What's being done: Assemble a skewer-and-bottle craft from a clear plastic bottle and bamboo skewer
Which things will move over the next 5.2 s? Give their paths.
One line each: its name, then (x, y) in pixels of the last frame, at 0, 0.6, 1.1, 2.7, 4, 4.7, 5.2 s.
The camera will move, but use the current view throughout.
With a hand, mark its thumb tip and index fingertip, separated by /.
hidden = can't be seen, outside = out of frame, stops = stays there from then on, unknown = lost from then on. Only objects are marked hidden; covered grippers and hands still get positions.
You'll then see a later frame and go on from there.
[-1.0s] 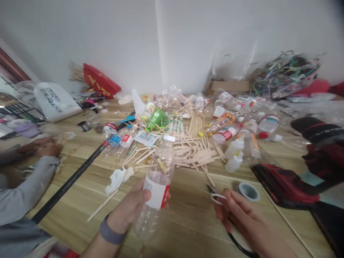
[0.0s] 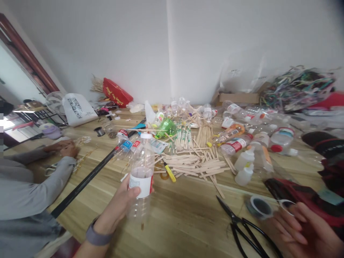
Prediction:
white plastic pull ring on a string: hidden (196, 190) (209, 191) (297, 218) (264, 206) hidden hidden
left hand: (141, 188)/(147, 174) (160, 197)/(167, 177) (160, 204)/(172, 190) (140, 188)/(146, 189) (147, 197)/(159, 196) (142, 199)/(151, 196) (141, 201)/(150, 197)

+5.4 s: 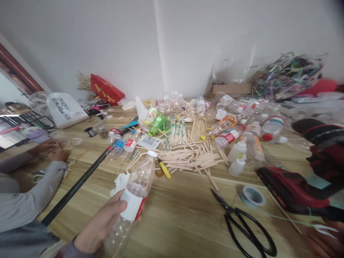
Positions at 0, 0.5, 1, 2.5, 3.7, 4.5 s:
white plastic pull ring on a string: hidden (227, 195) hidden (203, 201) (192, 186) (192, 186)
left hand: (126, 203)/(139, 201) (153, 201)/(165, 196) (176, 215)/(184, 197) (150, 201)/(172, 186) (170, 188)/(175, 176) (169, 188)/(174, 177)

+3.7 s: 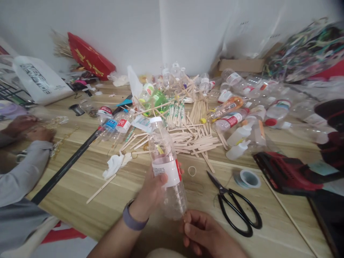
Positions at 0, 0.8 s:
right hand: (182, 224)/(185, 232) (187, 213)/(179, 232)

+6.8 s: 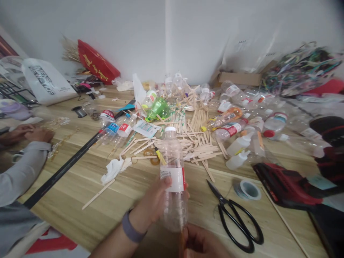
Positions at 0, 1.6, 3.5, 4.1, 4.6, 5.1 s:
white plastic pull ring on a string: hidden hidden (259, 198) (221, 192) (241, 194) (260, 196)
left hand: (171, 177)/(184, 184) (136, 182)/(147, 183) (146, 176)/(159, 178) (162, 182)/(174, 187) (135, 174)/(145, 173) (144, 188)/(160, 184)

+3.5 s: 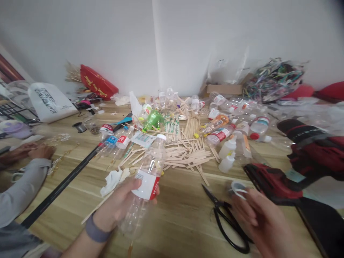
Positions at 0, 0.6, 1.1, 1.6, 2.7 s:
white plastic pull ring on a string: (240, 193) (208, 191) (226, 192) (243, 192) (240, 169)
left hand: (142, 181)/(154, 183) (156, 185)/(168, 190) (132, 181)/(142, 180) (140, 192)/(155, 189) (167, 204)/(179, 195)
right hand: (248, 186)/(256, 216) (214, 183)/(223, 208) unknown

